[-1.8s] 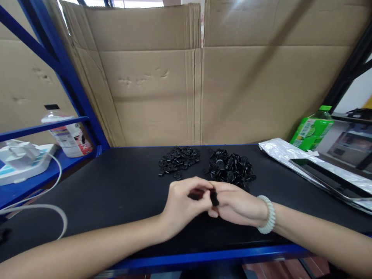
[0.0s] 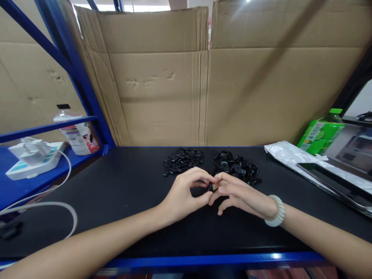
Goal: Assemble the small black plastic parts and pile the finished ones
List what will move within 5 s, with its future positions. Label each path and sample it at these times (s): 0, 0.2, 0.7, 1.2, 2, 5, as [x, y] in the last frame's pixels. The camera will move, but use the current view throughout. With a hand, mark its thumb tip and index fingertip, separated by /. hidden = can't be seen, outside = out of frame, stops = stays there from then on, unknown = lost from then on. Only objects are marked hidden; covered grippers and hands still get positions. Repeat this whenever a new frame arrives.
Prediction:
small black plastic part: [211, 187] [216, 195] [216, 195] [217, 203] [224, 180] hidden
left hand: [210, 194]/[219, 185] [217, 203]/[224, 192] [221, 202]/[225, 194] [221, 208]/[225, 203] [204, 184]/[208, 182] [202, 179]/[203, 170]
right hand: [216, 189]/[216, 186] [214, 193]/[209, 188] [219, 200]/[207, 188] [222, 209]/[213, 199] [226, 188]/[216, 176] [186, 274]/[185, 249]

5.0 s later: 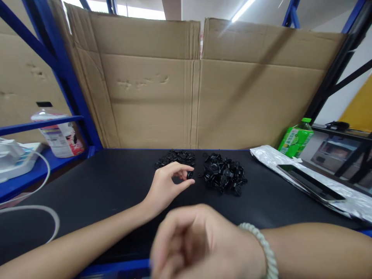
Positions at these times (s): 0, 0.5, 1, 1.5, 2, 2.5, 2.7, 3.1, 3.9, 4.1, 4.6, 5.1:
small black plastic part: [190, 175] [197, 188] [202, 192] [204, 193] [204, 197] [204, 195] [205, 197] [206, 200] [226, 156] hidden hidden hidden
left hand: [193, 180]/[194, 171] [202, 194]/[201, 184] [205, 201]/[206, 190] [209, 201]/[210, 191] [210, 206]/[210, 197] [208, 204]/[208, 194] [210, 206]/[208, 196] [209, 207]/[206, 199] [194, 189]/[201, 185] [194, 193]/[203, 188] [198, 197]/[194, 182] [196, 197]/[197, 185]
right hand: [176, 263]/[175, 243] [199, 182]/[195, 186] [205, 197]/[196, 187] [209, 202]/[196, 190] [212, 206]/[196, 194] [210, 205]/[201, 193] [211, 208]/[201, 194] [214, 210]/[200, 196] [227, 161]/[221, 153] [227, 163]/[218, 152] [212, 186]/[202, 183] [209, 206]/[195, 207]

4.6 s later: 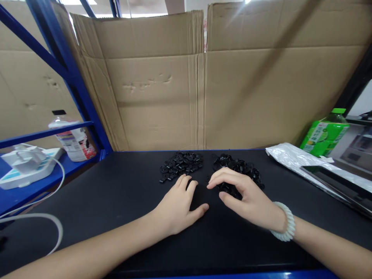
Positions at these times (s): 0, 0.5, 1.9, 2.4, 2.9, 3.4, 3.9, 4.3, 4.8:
small black plastic part: hidden hidden [210, 204] [214, 209] [228, 168] hidden hidden hidden hidden
left hand: [206, 205]/[201, 186] [204, 204]/[205, 190] [214, 211]/[220, 201] [210, 210]/[217, 204] [200, 192]/[205, 175] [207, 210]/[212, 188] [203, 198]/[200, 175] [197, 194]/[199, 190] [212, 210]/[219, 201]
right hand: [222, 194]/[210, 191] [218, 219]/[202, 220] [210, 211]/[197, 197] [211, 217]/[192, 197] [227, 175]/[220, 162] [236, 165]/[227, 155] [220, 196]/[206, 193] [212, 214]/[219, 223] [212, 204]/[210, 198]

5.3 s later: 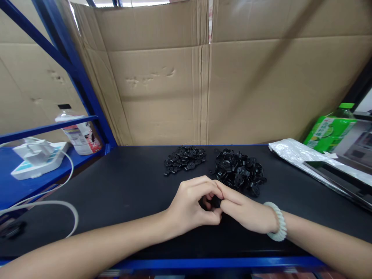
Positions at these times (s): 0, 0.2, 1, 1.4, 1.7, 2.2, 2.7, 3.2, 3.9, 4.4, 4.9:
small black plastic part: [216, 202] [216, 203] [213, 183] [243, 147] [246, 151] hidden hidden hidden hidden hidden hidden
small black plastic part: hidden hidden hidden hidden hidden hidden hidden [216, 192] [214, 187] [221, 172] hidden
left hand: [217, 210]/[225, 202] [216, 211]/[225, 202] [205, 179]/[204, 178] [197, 170]/[196, 164] [195, 180]/[199, 166] [196, 178]/[200, 171] [207, 184]/[210, 178] [218, 200]/[223, 189] [206, 180]/[211, 173] [206, 176]/[205, 169] [206, 187]/[210, 176]
right hand: [221, 206]/[212, 202] [221, 207]/[213, 203] [215, 191]/[208, 176] [240, 154]/[241, 145] [244, 156]/[247, 148] [240, 152]/[236, 147] [212, 187]/[217, 187] [220, 202]/[208, 190] [220, 200]/[206, 180] [226, 179]/[223, 167] [249, 173]/[237, 157]

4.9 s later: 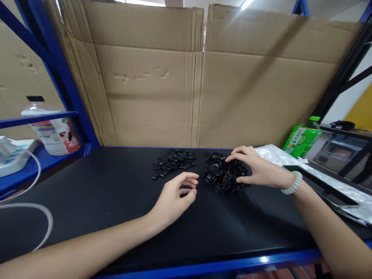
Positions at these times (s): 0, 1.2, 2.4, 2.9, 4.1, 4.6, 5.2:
small black plastic part: hidden hidden [206, 197] [206, 200] [233, 158] hidden hidden
left hand: [195, 191]/[200, 180] [196, 198]/[202, 191] [207, 203]/[216, 192] [208, 205]/[217, 197] [196, 195]/[204, 183] [169, 177]/[168, 177] [196, 192]/[205, 180]
right hand: [236, 177]/[226, 161] [206, 184]/[213, 197] [212, 207]/[197, 194] [213, 210]/[195, 195] [230, 164]/[227, 155] [225, 168]/[218, 159] [208, 190]/[207, 184]

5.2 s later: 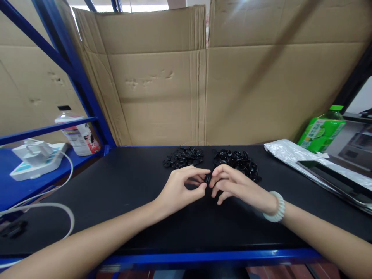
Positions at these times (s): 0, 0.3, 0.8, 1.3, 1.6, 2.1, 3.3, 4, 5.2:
small black plastic part: [208, 179] [211, 189] [212, 191] [206, 175] [223, 169] hidden hidden hidden hidden
left hand: [204, 186]/[212, 175] [211, 195]/[221, 184] [212, 196]/[219, 188] [203, 174]/[202, 173] [200, 188]/[207, 178] [201, 190]/[197, 169] [213, 198]/[216, 180] [213, 202]/[214, 192] [206, 195]/[206, 176]
right hand: [215, 183]/[214, 178] [212, 188]/[206, 183] [211, 191]/[198, 186] [212, 193]/[203, 170] [226, 174]/[221, 164] [224, 176]/[216, 171] [212, 186]/[203, 186] [213, 192]/[202, 196] [229, 169]/[222, 156]

